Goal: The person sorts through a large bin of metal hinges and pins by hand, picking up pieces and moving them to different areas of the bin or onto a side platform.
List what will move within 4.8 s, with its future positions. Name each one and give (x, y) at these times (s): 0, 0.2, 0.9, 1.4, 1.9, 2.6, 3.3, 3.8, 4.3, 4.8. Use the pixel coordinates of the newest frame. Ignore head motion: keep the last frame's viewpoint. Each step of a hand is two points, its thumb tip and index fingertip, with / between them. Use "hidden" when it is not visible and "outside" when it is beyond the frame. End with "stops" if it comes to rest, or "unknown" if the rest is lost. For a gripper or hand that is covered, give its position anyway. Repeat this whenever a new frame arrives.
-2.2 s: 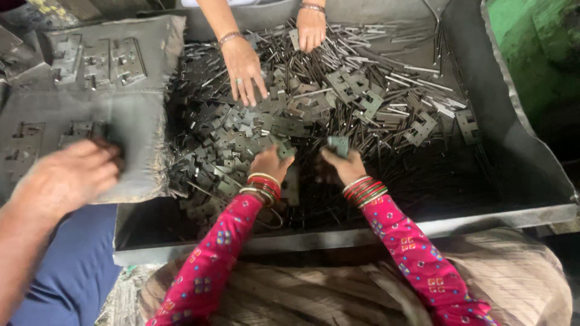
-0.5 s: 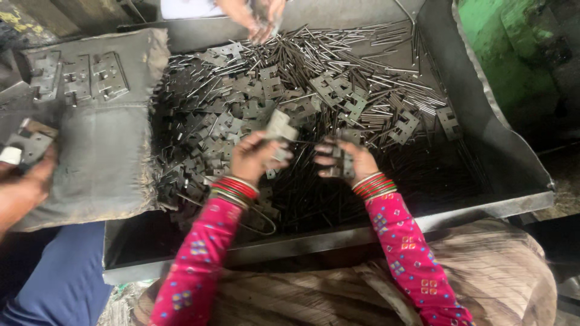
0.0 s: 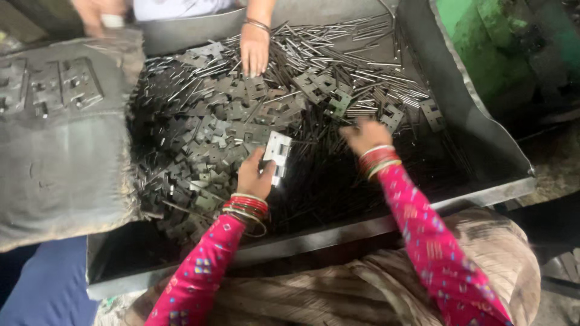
steel hinge: (277, 154) (279, 150) (64, 143) (69, 154) (69, 154) (69, 154) hidden hidden hidden hidden
steel hinge: hidden hidden hidden (379, 141) (322, 136) (310, 153) (273, 140) (75, 137) (74, 163) hidden
steel hinge: hidden hidden hidden hidden hidden hidden hidden hidden (401, 123) (320, 122)
left hand: (272, 163)/(270, 152) (273, 161)/(269, 146) (76, 148)/(59, 139) (262, 147)/(262, 140) (251, 135)/(250, 133) (285, 165)/(281, 156) (259, 162)/(255, 144) (67, 156)/(61, 149) (257, 164)/(256, 160) (265, 169)/(266, 159)
right hand: (344, 134)/(358, 132) (377, 133)/(386, 120) (367, 133)/(376, 126) (390, 109)/(378, 115) (313, 142)/(321, 136) (307, 141)/(299, 148) (331, 126)/(336, 113) (355, 101)/(359, 101) (426, 106)/(413, 105) (314, 127)/(326, 123)

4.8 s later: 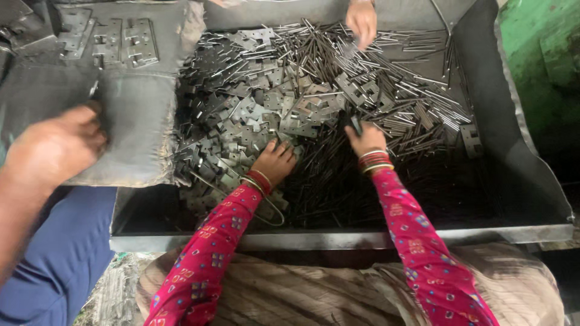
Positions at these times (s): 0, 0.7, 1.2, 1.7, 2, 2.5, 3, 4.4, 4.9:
steel hinge: (353, 124) (265, 101) (305, 142) (112, 86) (90, 126) (90, 126) (90, 126) hidden hidden
steel hinge: hidden hidden hidden hidden hidden (379, 137) (339, 134) (108, 87) (107, 107)
left hand: (292, 161)/(294, 152) (261, 105)/(251, 90) (299, 157)/(294, 145) (108, 111)/(97, 100) (171, 109)/(151, 89) (290, 158)/(290, 155) (288, 146)/(285, 147) (110, 113)/(98, 100) (285, 152)/(284, 149)
right hand: (346, 128)/(358, 127) (394, 119)/(392, 120) (314, 143)/(307, 141) (310, 121)/(308, 109) (325, 104)/(329, 101) (386, 117)/(379, 105) (331, 137)/(339, 132) (353, 109)/(352, 105) (399, 127)/(395, 110)

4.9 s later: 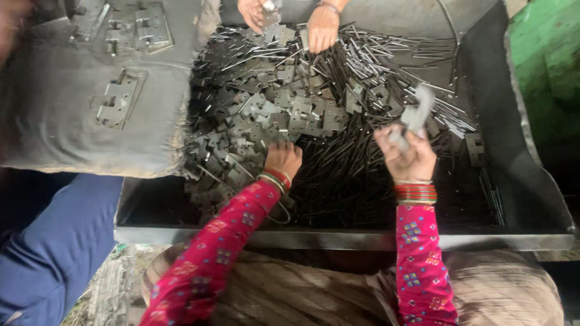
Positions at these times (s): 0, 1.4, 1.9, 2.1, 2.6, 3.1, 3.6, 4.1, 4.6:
steel hinge: (415, 116) (343, 134) (365, 115) (356, 109) (333, 96) stops
left hand: (293, 154)/(292, 151) (316, 168)/(311, 148) (348, 132)/(355, 113) (307, 93)/(307, 90) (375, 129)/(374, 124) (407, 194)/(404, 189) (403, 188)/(400, 185) (295, 179)/(285, 168) (279, 188)/(268, 177)
right hand: (412, 135)/(408, 118) (318, 146)/(308, 155) (410, 235)/(426, 225) (385, 250)/(397, 246) (390, 266)/(400, 268) (406, 285)/(412, 283) (405, 273)/(409, 270) (333, 230)/(342, 234) (322, 233)/(332, 234)

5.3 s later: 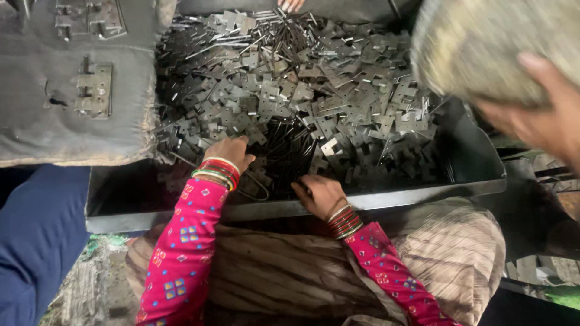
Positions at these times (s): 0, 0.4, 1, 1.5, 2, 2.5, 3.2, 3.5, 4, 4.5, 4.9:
bent wire tongs: (240, 181) (240, 181) (240, 181) (231, 167) (222, 151) (206, 166) (247, 133) (338, 93) (398, 109) stops
steel hinge: hidden hidden hidden hidden hidden hidden hidden hidden hidden (364, 132) (261, 127)
left hand: (254, 157)/(242, 145) (236, 146)/(235, 143) (235, 132)/(237, 128) (247, 124)/(242, 115) (192, 101)/(183, 93) (198, 104)/(189, 95) (222, 118)/(213, 109) (235, 129)/(226, 121) (261, 138)/(260, 133) (259, 148)/(259, 130) (265, 117)/(262, 113)
right hand: (294, 186)/(305, 187) (325, 156)/(339, 147) (288, 165)/(304, 160) (251, 183)/(245, 169) (248, 146)/(255, 129) (242, 161)/(230, 147) (299, 148)/(287, 124) (354, 123)/(376, 109) (320, 145)/(341, 134) (384, 113)/(374, 108) (309, 104)/(308, 95)

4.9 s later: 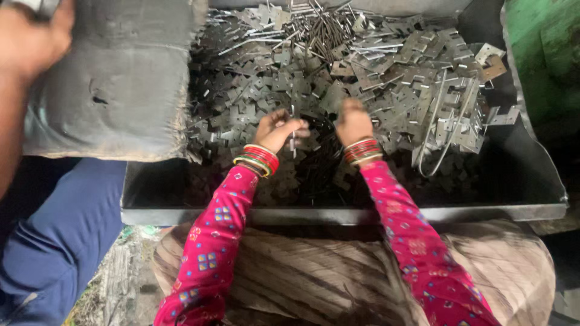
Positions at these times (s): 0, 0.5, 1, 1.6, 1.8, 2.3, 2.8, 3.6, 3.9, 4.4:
steel hinge: (293, 131) (270, 106) (278, 88) (130, 87) (130, 87) (130, 87) hidden hidden hidden hidden
steel hinge: hidden hidden hidden hidden (395, 119) (297, 111) (307, 122) (132, 71) (116, 90) (116, 90)
steel hinge: hidden hidden hidden hidden hidden hidden hidden hidden (364, 137) (348, 139)
left hand: (297, 122)/(295, 117) (265, 99)/(264, 96) (266, 116)/(261, 119) (277, 130)/(277, 119) (304, 144)/(304, 136) (291, 107)/(292, 106) (301, 112)/(306, 111) (142, 76)/(117, 52) (293, 130)/(293, 125) (292, 143)/(275, 121)
right hand: (344, 109)/(344, 100) (395, 119)/(388, 121) (331, 143)/(334, 137) (375, 135)/(382, 129) (403, 129)/(403, 127) (337, 147)/(332, 139) (374, 127)/(365, 131) (349, 154)/(347, 144) (376, 121)/(369, 119) (376, 104)/(345, 125)

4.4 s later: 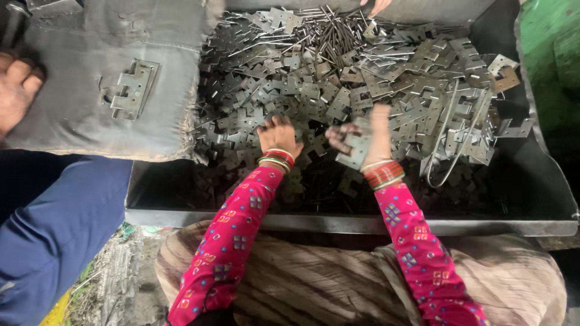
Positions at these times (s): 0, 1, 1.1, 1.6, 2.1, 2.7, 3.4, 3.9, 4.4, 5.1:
steel hinge: (355, 143) (341, 147) (326, 119) (117, 67) (114, 84) (114, 84) (114, 84) hidden hidden hidden
steel hinge: hidden hidden hidden hidden (368, 153) (340, 145) (338, 131) (160, 51) (133, 66) (94, 89)
left hand: (299, 145)/(283, 122) (337, 158)/(330, 147) (319, 132)/(314, 127) (108, 60)/(69, 37) (308, 144)/(307, 135) (303, 141)/(301, 131) (355, 138)/(349, 126) (164, 73)/(161, 68) (298, 120)/(300, 116) (317, 149)/(309, 145)
right hand: (387, 109)/(354, 129) (352, 139)/(332, 145) (349, 141)/(337, 145) (362, 167)/(372, 155) (389, 148)/(392, 141) (350, 150)/(347, 142) (378, 141)/(368, 147) (353, 133)/(359, 113) (356, 124)/(360, 113) (363, 138)/(359, 139)

